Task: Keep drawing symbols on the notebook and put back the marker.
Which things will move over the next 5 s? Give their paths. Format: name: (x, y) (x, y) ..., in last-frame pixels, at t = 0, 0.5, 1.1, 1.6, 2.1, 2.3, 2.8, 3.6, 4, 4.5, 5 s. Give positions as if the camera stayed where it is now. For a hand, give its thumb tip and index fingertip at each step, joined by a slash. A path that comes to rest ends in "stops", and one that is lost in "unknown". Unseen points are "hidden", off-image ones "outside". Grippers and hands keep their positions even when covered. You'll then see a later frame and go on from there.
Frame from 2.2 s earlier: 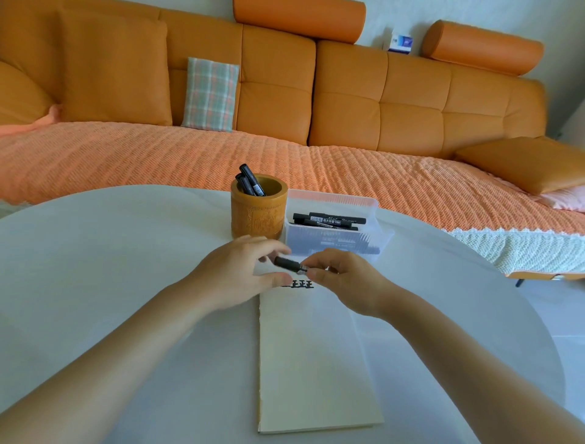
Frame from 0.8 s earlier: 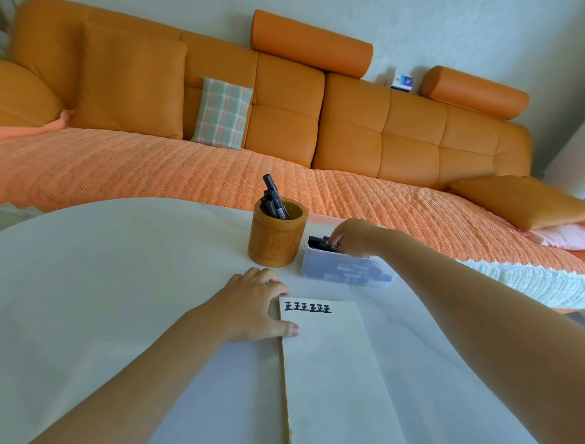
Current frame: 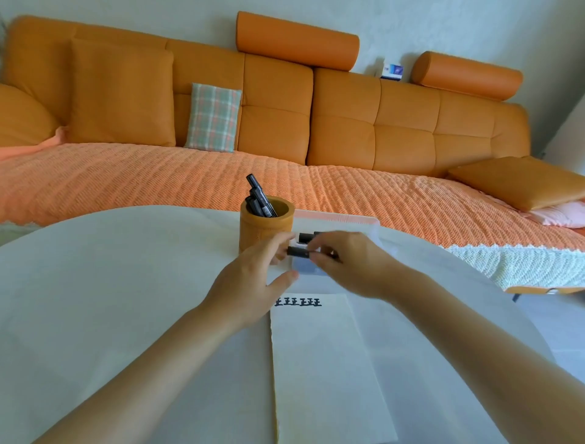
black marker: (315, 254) (318, 266) (318, 272) (305, 288) (334, 265) (348, 285) (363, 288) (359, 292) stops
left hand: (299, 271)/(297, 235) (294, 273)/(297, 269) (301, 268)/(304, 243) (307, 292)/(304, 289) (277, 282)/(276, 276) (271, 281)/(275, 274) (300, 319)/(288, 279) stops
right hand: (317, 254)/(311, 258) (330, 276)/(333, 273) (312, 272)/(310, 271) (309, 288)/(308, 288) (350, 276)/(332, 280) (351, 288)/(331, 265) (335, 295)/(344, 298) (333, 296)/(348, 298) (334, 301)/(350, 303) (332, 298)/(349, 302) (336, 303)/(351, 302)

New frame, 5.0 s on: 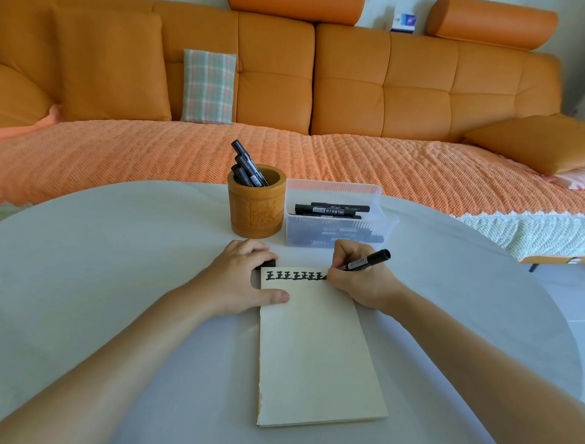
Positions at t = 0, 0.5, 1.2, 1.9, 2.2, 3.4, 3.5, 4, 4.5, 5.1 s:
black marker: (359, 264) (344, 247) (312, 245) (292, 256) (288, 255) (267, 165) hidden hidden hidden hidden
black marker cap: (268, 264) (253, 263) (263, 239) (263, 254) hidden hidden hidden hidden hidden hidden
left hand: (289, 292)/(281, 250) (257, 262)/(264, 253) (268, 244)/(270, 233) (282, 257)/(293, 249) (283, 257)/(293, 247) (254, 166)/(261, 123) (257, 167)/(267, 119) (257, 171)/(254, 138) (309, 198)/(322, 190) (310, 229)/(319, 202)
right hand: (329, 275)/(345, 273) (337, 246)/(313, 232) (321, 246)/(307, 240) (301, 258)/(295, 262) (303, 255)/(290, 271) (275, 172)/(267, 160) (279, 168)/(272, 142) (255, 181)/(259, 129) (340, 201)/(322, 207) (323, 202)/(323, 201)

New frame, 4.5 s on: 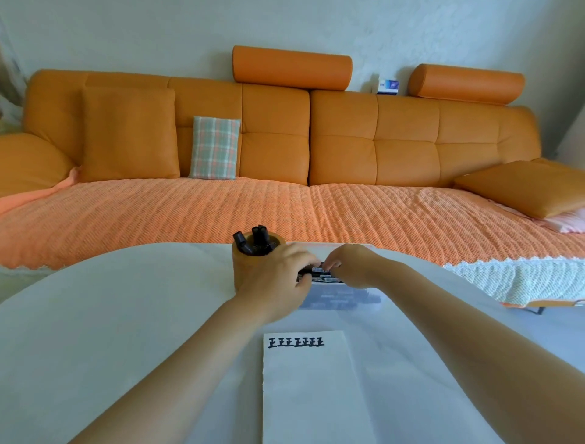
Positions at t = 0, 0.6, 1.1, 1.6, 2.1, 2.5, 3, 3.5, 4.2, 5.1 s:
black marker: (323, 271) (326, 262) (327, 300) (309, 341) (334, 335) (341, 333) (363, 328) (364, 329) (365, 334) (366, 335)
black marker cap: hidden hidden hidden hidden (297, 325) (283, 324) (291, 329) stops
left hand: (308, 269)/(320, 260) (310, 296)/(317, 268) (312, 300)/(316, 280) (306, 343)/(304, 336) (295, 327)/(296, 322) (282, 322)/(283, 319) (316, 361)/(304, 317) (316, 368)/(303, 319) stops
right hand: (337, 265)/(321, 270) (322, 265)/(322, 263) (321, 304)/(319, 302) (312, 340)/(317, 346) (335, 332)/(329, 312) (352, 322)/(323, 312) (342, 332)/(340, 328) (336, 334)/(349, 337) (337, 340)/(351, 342) (337, 343)/(350, 344)

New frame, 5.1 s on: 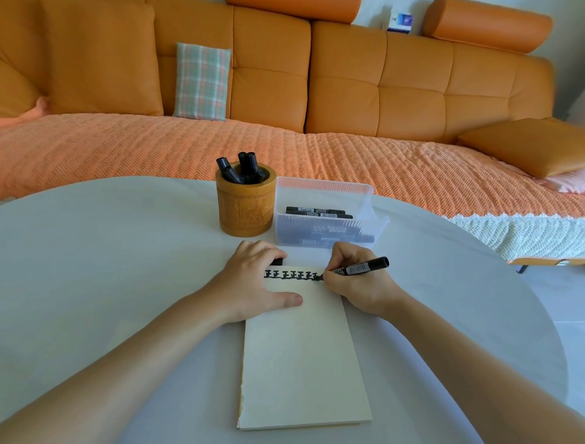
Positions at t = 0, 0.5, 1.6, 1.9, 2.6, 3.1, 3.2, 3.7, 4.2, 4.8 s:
black marker: (356, 269) (355, 247) (321, 244) (307, 252) (291, 257) (308, 209) (303, 170) (267, 158) (255, 169) (255, 169)
black marker cap: (276, 262) (276, 262) (279, 238) (285, 248) hidden hidden hidden hidden hidden hidden
left hand: (305, 298)/(290, 252) (271, 246)/(279, 232) (279, 238)/(281, 232) (286, 247)/(292, 243) (282, 248)/(289, 252) (233, 187)/(215, 160) (238, 190)/(209, 157) (235, 182)/(218, 156) (236, 184)/(212, 157) (284, 286)/(274, 252)
right hand: (325, 276)/(338, 278) (335, 250)/(323, 239) (323, 243)/(308, 232) (312, 255)/(299, 241) (298, 258)/(294, 277) (306, 206)/(304, 200) (301, 168)/(301, 160) (265, 156)/(262, 157) (246, 139)/(257, 152) (327, 207)/(309, 206)

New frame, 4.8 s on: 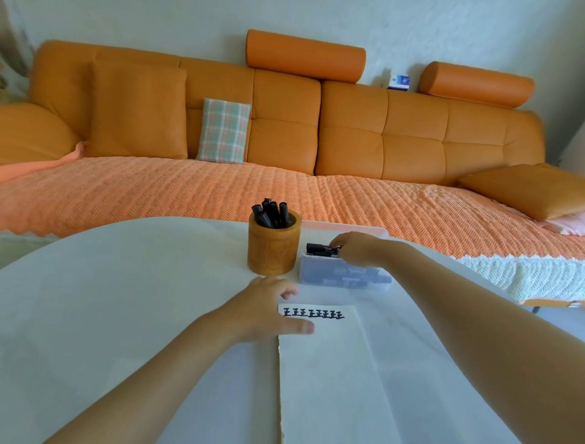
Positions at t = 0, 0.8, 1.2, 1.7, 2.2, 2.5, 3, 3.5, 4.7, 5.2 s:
black marker: hidden (332, 253) (335, 248) (347, 276) (333, 295) (332, 301) (334, 305) (368, 303) (384, 304) (384, 304)
left hand: (315, 324)/(302, 291) (314, 341)/(307, 301) (313, 317)/(307, 287) (350, 310)/(342, 292) (330, 297)/(335, 289) (332, 304)/(333, 295) (331, 306)/(335, 302) (307, 289)/(306, 286) (338, 328)/(329, 301) (338, 328)/(329, 301)
right hand: (347, 249)/(330, 247) (346, 252)/(335, 255) (352, 240)/(340, 245) (341, 293)/(338, 295) (336, 297)/(332, 287) (338, 301)/(340, 310) (336, 306)/(342, 306) (377, 296)/(350, 289) (354, 304)/(369, 308) (355, 306)/(373, 308)

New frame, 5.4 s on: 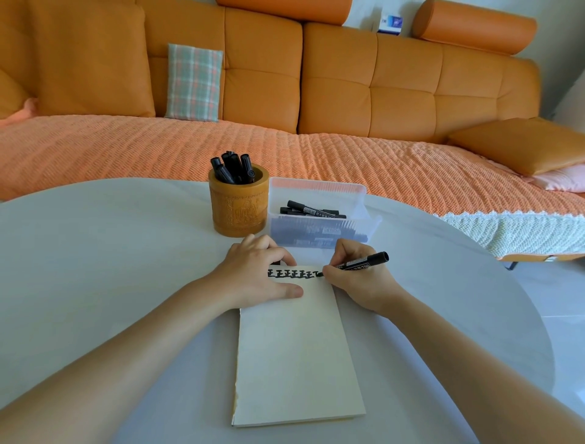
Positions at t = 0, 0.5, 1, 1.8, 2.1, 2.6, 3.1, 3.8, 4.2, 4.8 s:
black marker: (355, 265) (352, 265) (357, 263) (324, 256) (315, 240) (307, 249) (300, 250) (301, 199) (247, 131) (245, 164)
black marker cap: (275, 263) (275, 263) (275, 263) (271, 260) (272, 234) (281, 245) hidden hidden hidden hidden
left hand: (304, 287)/(297, 261) (304, 287)/(298, 260) (305, 286)/(297, 259) (271, 255)/(271, 256) (272, 236)/(273, 231) (281, 247)/(282, 242) (283, 244)/(278, 259) (231, 187)/(228, 171) (235, 190)/(215, 161) (231, 183)/(211, 162)
right hand: (324, 269)/(343, 272) (322, 267)/(339, 271) (327, 270)/(343, 270) (333, 249)/(299, 252) (323, 242)/(312, 232) (319, 248)/(305, 242) (306, 251)/(313, 270) (303, 199)/(300, 193) (255, 134)/(254, 129) (250, 168)/(251, 172)

